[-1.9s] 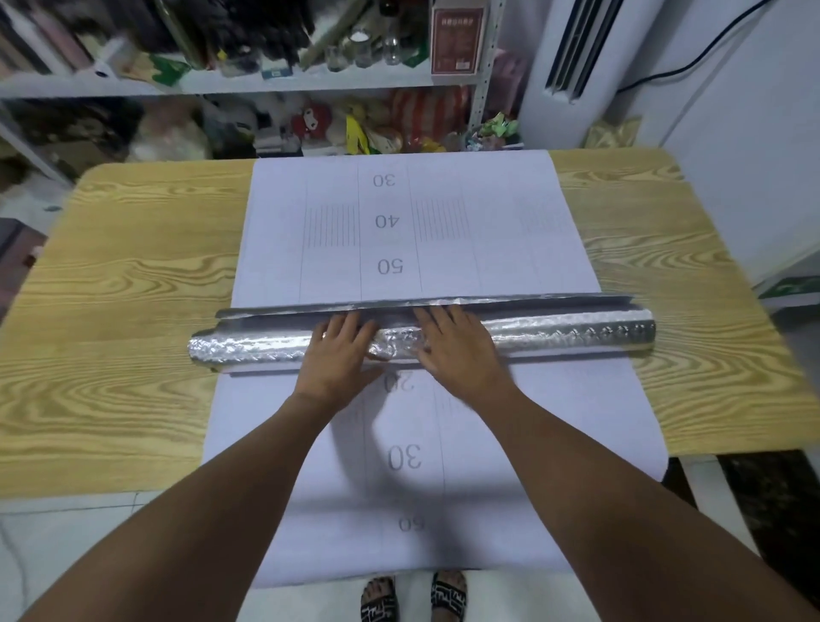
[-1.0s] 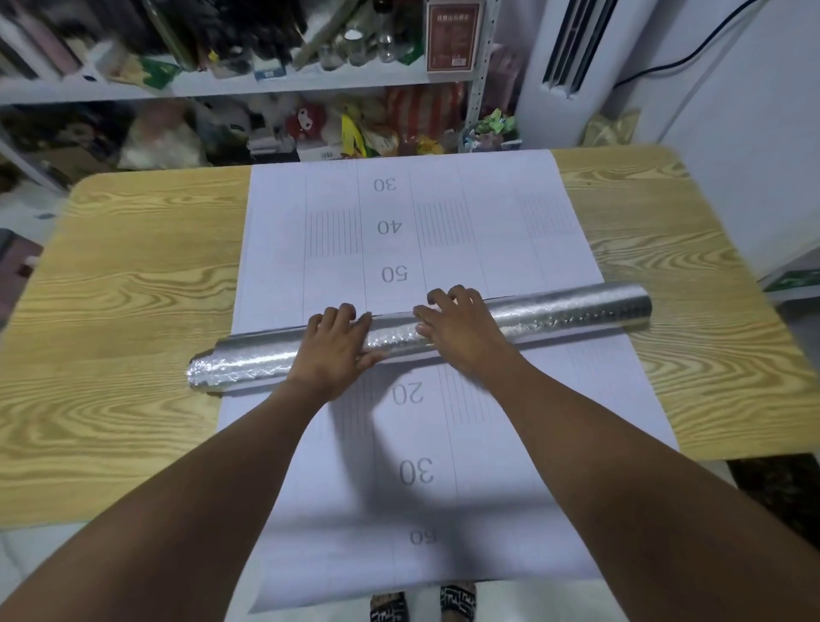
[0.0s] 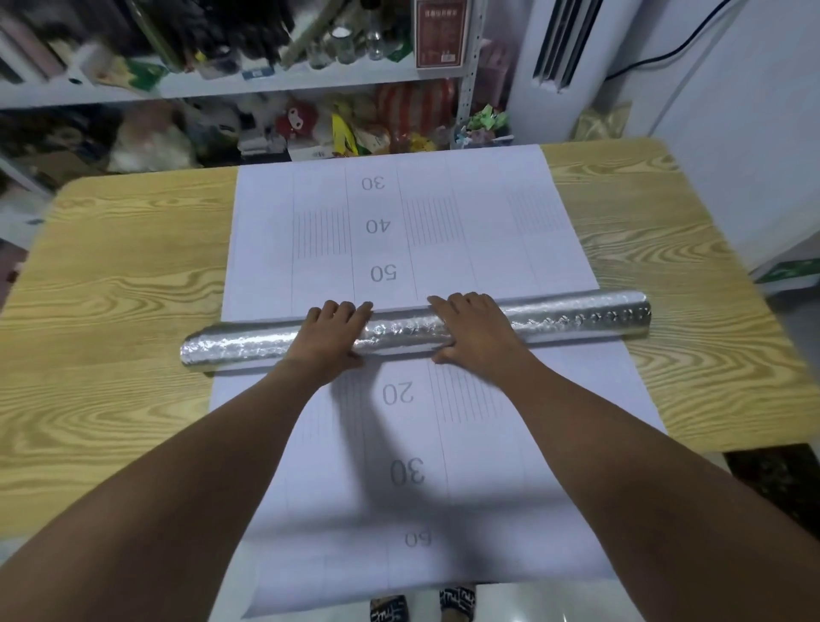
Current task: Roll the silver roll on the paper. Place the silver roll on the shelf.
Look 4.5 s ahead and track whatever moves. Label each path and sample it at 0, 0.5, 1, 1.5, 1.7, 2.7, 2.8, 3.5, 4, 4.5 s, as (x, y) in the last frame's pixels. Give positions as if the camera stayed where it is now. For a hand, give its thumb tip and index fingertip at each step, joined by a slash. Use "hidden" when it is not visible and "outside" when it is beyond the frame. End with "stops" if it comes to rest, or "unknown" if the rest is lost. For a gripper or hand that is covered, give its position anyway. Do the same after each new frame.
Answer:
silver foil roll: (410, 330) (399, 261) hidden hidden hidden hidden hidden outside outside outside
left hand: (364, 359)/(367, 303) (317, 294)/(327, 229) outside unknown
right hand: (428, 353)/(430, 295) (421, 282)/(430, 229) outside unknown

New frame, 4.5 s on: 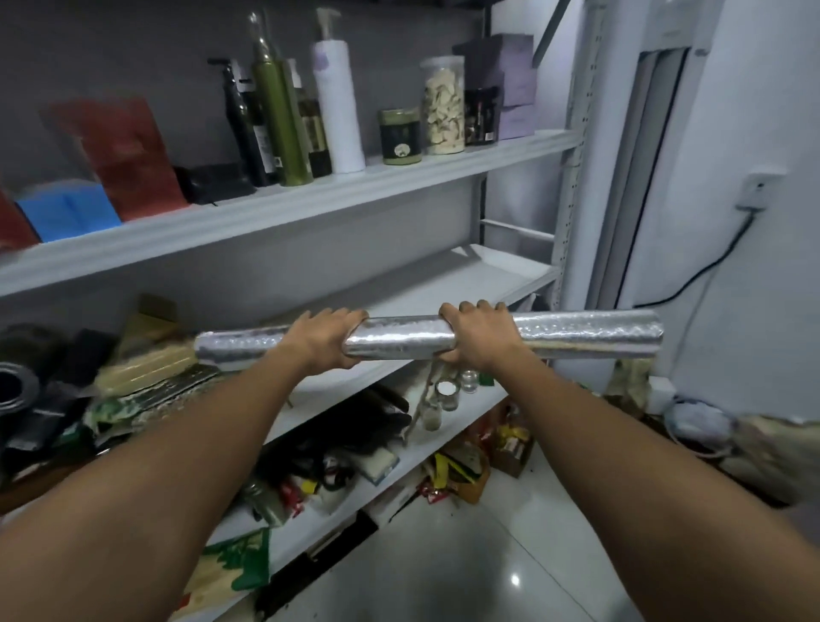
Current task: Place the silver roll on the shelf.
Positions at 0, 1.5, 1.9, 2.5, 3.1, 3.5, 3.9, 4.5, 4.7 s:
silver foil roll: (420, 336) (459, 280) (469, 266) (450, 263) (447, 261) (465, 258) stops
left hand: (361, 356)/(364, 319) (432, 307)/(422, 288) (443, 291)/(434, 277) (424, 291)/(413, 276) (435, 290)/(413, 275) (448, 262)/(425, 262) (459, 255)/(448, 241) (591, 219)/(590, 204) (629, 199)/(630, 183)
right hand: (434, 354)/(448, 317) (464, 292)/(460, 276) (473, 280)/(463, 263) (458, 270)/(444, 257) (454, 276)/(439, 253) (462, 269)/(450, 254) (486, 246)/(477, 231) (603, 210)/(600, 196) (660, 200)/(660, 184)

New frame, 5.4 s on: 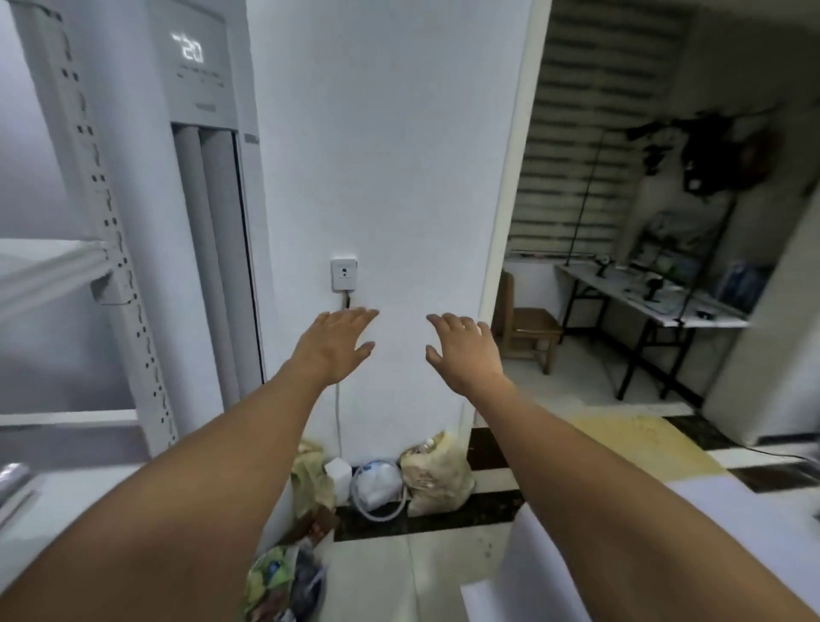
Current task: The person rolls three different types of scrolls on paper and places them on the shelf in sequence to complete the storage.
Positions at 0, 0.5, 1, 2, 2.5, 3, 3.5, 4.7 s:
left hand: (371, 337)/(373, 305) (468, 366)/(473, 324) outside outside outside outside outside outside
right hand: (429, 341)/(432, 311) (581, 374)/(579, 332) outside outside unknown

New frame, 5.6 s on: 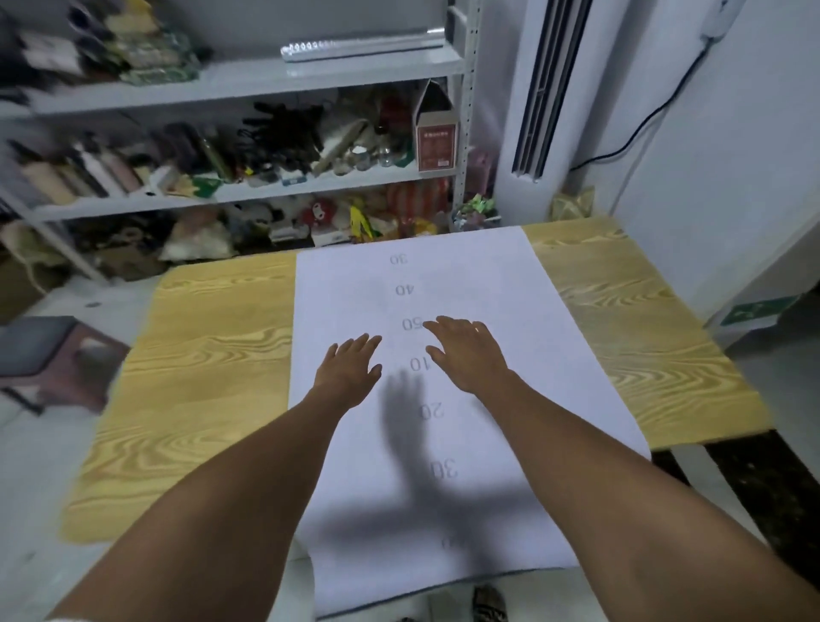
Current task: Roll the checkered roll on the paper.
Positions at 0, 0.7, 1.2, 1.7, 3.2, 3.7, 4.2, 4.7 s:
checkered sheet roll with lavender numbered backing: (429, 385) (434, 384) (433, 385) (432, 375) (435, 369) (435, 347) stops
left hand: (378, 362)/(376, 332) (416, 406)/(372, 360) (401, 401)/(376, 358) (424, 403)/(392, 364) (420, 431)/(410, 369) (404, 394)/(403, 366) (411, 393)/(408, 388) (417, 429)/(411, 407)
right hand: (431, 343)/(428, 317) (458, 367)/(470, 330) (460, 371)/(468, 335) (457, 356)/(460, 326) (436, 386)/(432, 358) (436, 401)/(432, 370) (437, 400)/(432, 374) (439, 436)/(438, 389)

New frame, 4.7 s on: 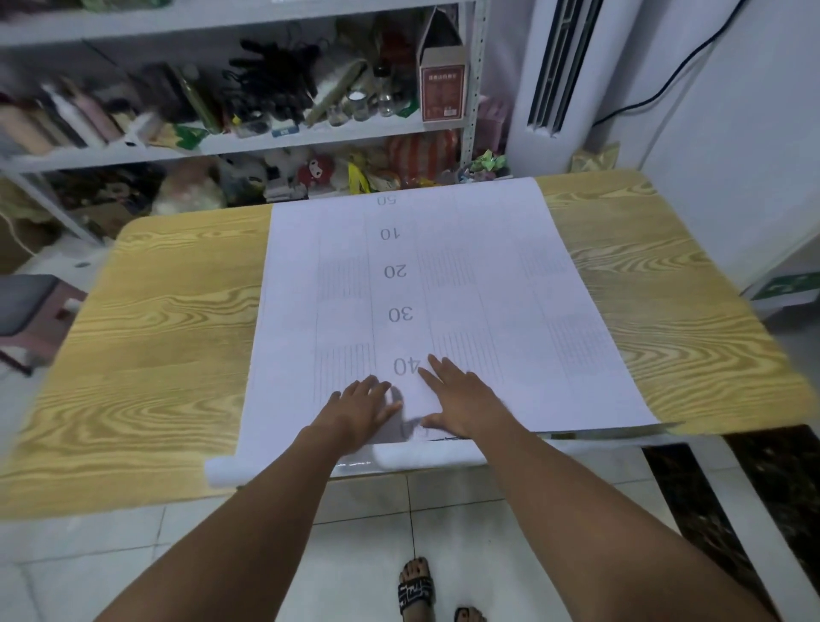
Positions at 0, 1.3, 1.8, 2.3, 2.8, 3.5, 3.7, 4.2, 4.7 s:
white grid paper sheet: (410, 457) (449, 474) (440, 490) (446, 487) (443, 492) (438, 490) (439, 497) (436, 504) (424, 492)
left hand: (392, 407)/(389, 381) (417, 493)/(436, 488) (421, 545)/(443, 535) (448, 494)/(453, 437) (439, 513)/(443, 461) (450, 485)/(441, 438) (450, 488)/(446, 439) (448, 491)/(451, 442) (425, 409)/(413, 350)
right hand: (418, 416)/(421, 362) (419, 409)/(421, 357) (414, 400)/(419, 350) (416, 401)/(420, 350) (420, 385)/(424, 339) (419, 381)/(423, 332) (419, 379)/(422, 331) (415, 375)/(418, 326) (425, 349)/(427, 331)

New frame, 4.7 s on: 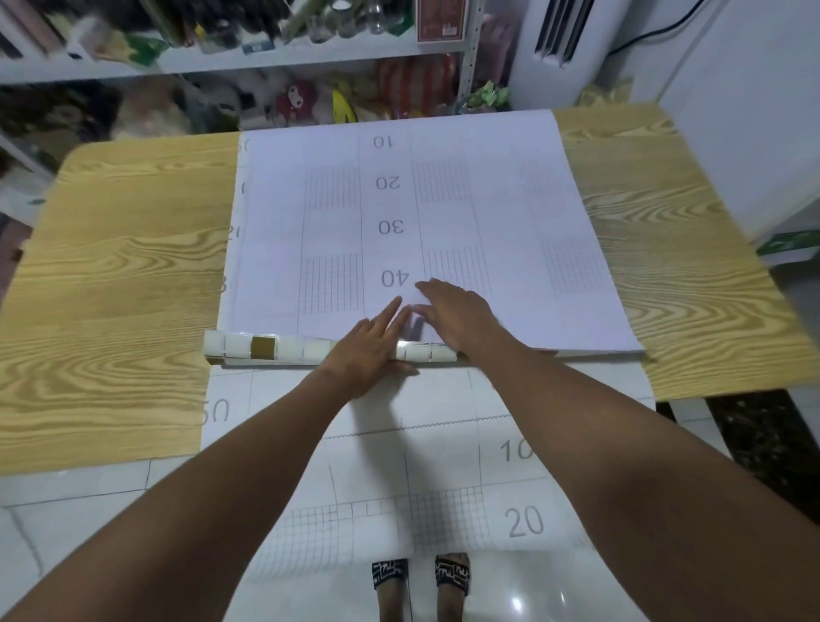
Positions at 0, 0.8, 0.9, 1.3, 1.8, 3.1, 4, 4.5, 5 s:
checkered sheet roll with lavender numbered backing: (413, 263) (422, 281) (421, 286) (411, 295) (404, 297) (407, 291) (405, 290) (405, 297) (409, 306)
left hand: (417, 366)/(405, 303) (380, 336)/(388, 334) (375, 331)/(390, 329) (377, 329)/(382, 334) (360, 332)/(380, 319) (363, 297)/(370, 291) (367, 298)/(370, 301) (374, 321)/(372, 294) (365, 308)/(372, 300)
right hand: (418, 302)/(421, 283) (432, 341)/(423, 331) (430, 336)/(423, 325) (448, 364)/(443, 338) (441, 337)/(438, 331) (426, 328)/(425, 287) (420, 325)/(426, 298) (447, 298)/(433, 290) (427, 326)/(432, 298)

